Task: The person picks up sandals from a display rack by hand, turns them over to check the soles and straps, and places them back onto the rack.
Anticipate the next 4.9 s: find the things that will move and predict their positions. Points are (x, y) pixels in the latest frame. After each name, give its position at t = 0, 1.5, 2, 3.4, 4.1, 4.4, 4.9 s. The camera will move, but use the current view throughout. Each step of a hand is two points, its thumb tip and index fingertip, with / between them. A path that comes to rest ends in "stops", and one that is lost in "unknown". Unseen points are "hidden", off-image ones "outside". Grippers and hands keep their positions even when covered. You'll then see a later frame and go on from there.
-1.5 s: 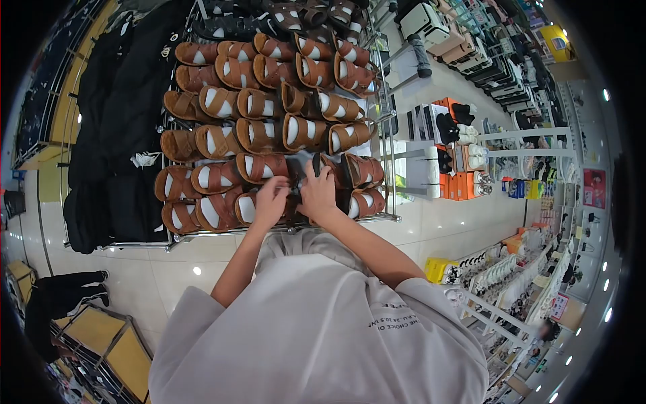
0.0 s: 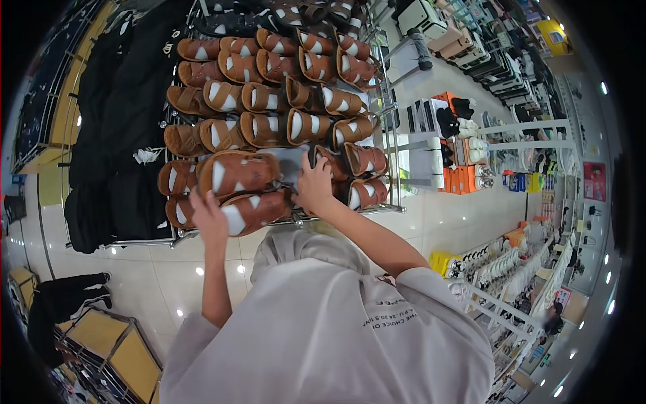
reddish-brown leather sandal: (240, 173) (400, 329) (414, 356) (420, 285) (424, 261) (401, 288) (415, 368)
reddish-brown leather sandal: (254, 211) (396, 350) (431, 340) (399, 314) (412, 310) (441, 331) (444, 323)
pair of dark brown sandals: (325, 177) (299, 179) stops
left hand: (209, 193)/(197, 185) (333, 322)/(325, 304) (399, 312)/(393, 295) (398, 269)/(390, 259) (389, 271)/(389, 257) (362, 289)/(374, 268) (396, 359)/(398, 364)
right hand: (293, 196)/(307, 173) (429, 331)/(432, 321) (431, 361)/(434, 371) (431, 304)/(424, 292) (428, 321)/(431, 311) (446, 336)/(451, 337) (451, 342)/(459, 347)

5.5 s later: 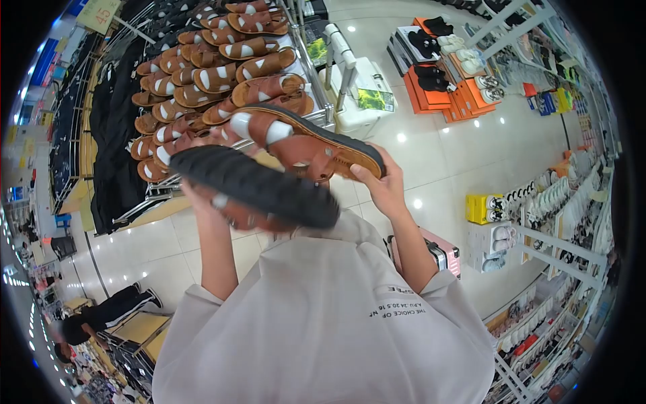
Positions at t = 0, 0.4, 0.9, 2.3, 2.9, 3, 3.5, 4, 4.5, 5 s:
reddish-brown leather sandal: (252, 189) (227, 149) (167, 141) (145, 160) (139, 137) (139, 130) (186, 105) (202, 112) (196, 109) (196, 109)
reddish-brown leather sandal: (308, 141) (252, 166) (167, 157) (156, 165) (141, 151) (137, 143) (171, 120) (191, 128) (171, 114) (171, 114)
pair of dark brown sandals: (223, 117) (223, 117) (223, 117) (233, 122) (235, 117) (236, 112) (238, 106) (232, 104) stops
left hand: (196, 158)/(204, 147) (204, 183)/(212, 174) (151, 174)/(163, 167) (138, 191)/(146, 189) (124, 165)/(130, 166) (124, 154)/(129, 154) (175, 120)/(175, 118) (194, 125)/(193, 129) (184, 125)/(183, 128) (208, 97)/(203, 90)
right hand: (354, 168)/(355, 149) (289, 169)/(287, 164) (198, 145)/(203, 146) (228, 129)/(224, 129) (228, 125)/(228, 123) (227, 121)/(227, 118) (232, 109)/(231, 110) (230, 115)/(219, 117) (221, 89)/(215, 84) (277, 80)/(275, 73)

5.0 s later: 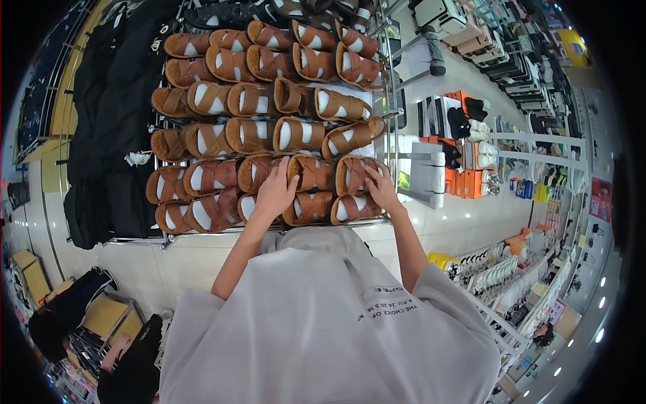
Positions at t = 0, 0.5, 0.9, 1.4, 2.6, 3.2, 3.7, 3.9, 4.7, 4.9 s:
tan cross-strap sandal: (342, 105) (342, 105) (342, 105) (341, 97) (221, 189) hidden hidden hidden (275, 259) (281, 283)
tan cross-strap sandal: (351, 137) (351, 137) (351, 137) (350, 127) (206, 246) (215, 272) (234, 305) (251, 307) (388, 325) (399, 330)
right hand: (367, 180)/(366, 166) (369, 176)/(367, 162) (353, 137)/(365, 113) (358, 119)/(355, 110) (262, 283)/(251, 221) (288, 309)/(276, 292) (297, 327)/(297, 322) (308, 319)/(308, 318) (393, 355)/(366, 325) (397, 353)/(370, 324)

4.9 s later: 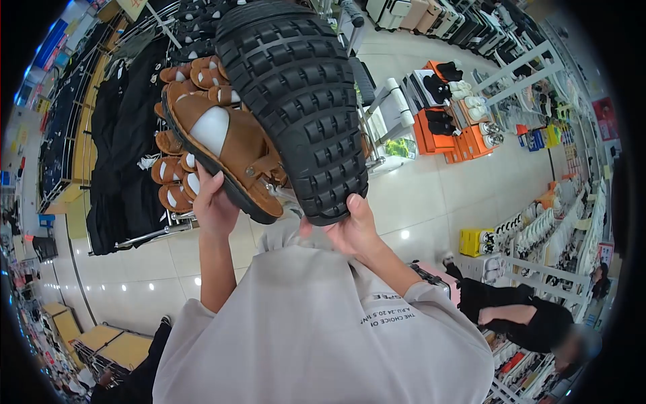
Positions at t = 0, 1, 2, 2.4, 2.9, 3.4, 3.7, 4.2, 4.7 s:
tan cross-strap sandal: (222, 151) (257, 160) (254, 164) (253, 149) (234, 134) (228, 129) (229, 123) (233, 109) (250, 76)
tan cross-strap sandal: (298, 106) (339, 127) (337, 140) (339, 130) (216, 177) (207, 170) (212, 162) (237, 163) (258, 128)
left hand: (214, 175)/(213, 141) (290, 193)/(212, 137) (282, 201)/(198, 159) (281, 195)/(202, 151) unknown
right hand: (357, 195)/(312, 171) (368, 217)/(328, 189) (360, 224)/(332, 207) (357, 222)/(333, 204) (285, 215)/(269, 185) (252, 168)/(230, 139) (253, 147)/(233, 122) (287, 101)/(286, 109) (298, 93)/(294, 100)

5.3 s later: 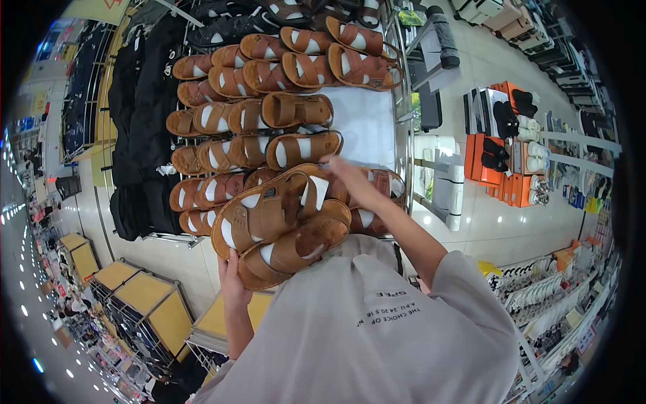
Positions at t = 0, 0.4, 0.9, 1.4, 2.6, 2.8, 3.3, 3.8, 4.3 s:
tan cross-strap sandal: (264, 212) (208, 209) (213, 178) (310, 118) (316, 208) stops
tan cross-strap sandal: (295, 245) (243, 228) (246, 198) (311, 146) (326, 180) stops
tan slotted-strap sandal: (297, 110) (297, 110) (360, 85) (433, 170) (270, 206) (282, 212) (279, 223) (273, 228) (246, 237)
tan two-strap sandal: (303, 149) (298, 148) (350, 139) (405, 216) (343, 276) (346, 244) (357, 248) (356, 230) (357, 257)
left hand: (230, 250)/(229, 236) (192, 249)/(193, 238) (193, 204)/(195, 195) (274, 117)/(268, 113) (268, 259)/(286, 218) (273, 269)/(282, 228) (278, 278)/(292, 242) (284, 279)/(281, 239) (269, 294)/(255, 247)
right hand: (330, 163)/(325, 160) (309, 126)/(310, 122) (373, 117)/(362, 111) (437, 205)/(432, 187) (350, 240)/(329, 231) (353, 218)/(336, 219) (368, 221)/(343, 216) (356, 264)/(368, 210) (377, 278)/(362, 223)

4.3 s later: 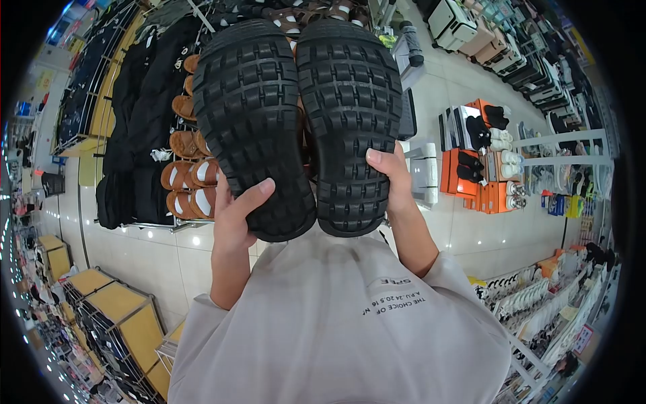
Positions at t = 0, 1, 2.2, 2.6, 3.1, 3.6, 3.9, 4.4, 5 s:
tan slotted-strap sandal: (254, 129) (261, 134) (257, 147) (268, 140) (288, 131) (283, 128) (266, 130) (288, 170) (297, 163)
tan two-strap sandal: (349, 126) (352, 126) (342, 127) (348, 124) (372, 122) (362, 123) (290, 179) (294, 234) (300, 214)
left hand: (266, 185)/(258, 149) (279, 188)/(270, 147) (281, 200)/(260, 156) (257, 171)/(262, 148) (261, 155)/(285, 141) (270, 144)/(280, 137) (257, 157)/(296, 142) (265, 166)/(303, 152) (216, 192)/(246, 178)
right hand: (368, 152)/(350, 124) (377, 137)/(347, 124) (362, 139)/(343, 123) (362, 145)/(351, 118) (388, 158)/(367, 129) (371, 179)/(369, 125) (325, 220)/(309, 174) (387, 175)/(375, 158) (355, 159)/(348, 156)

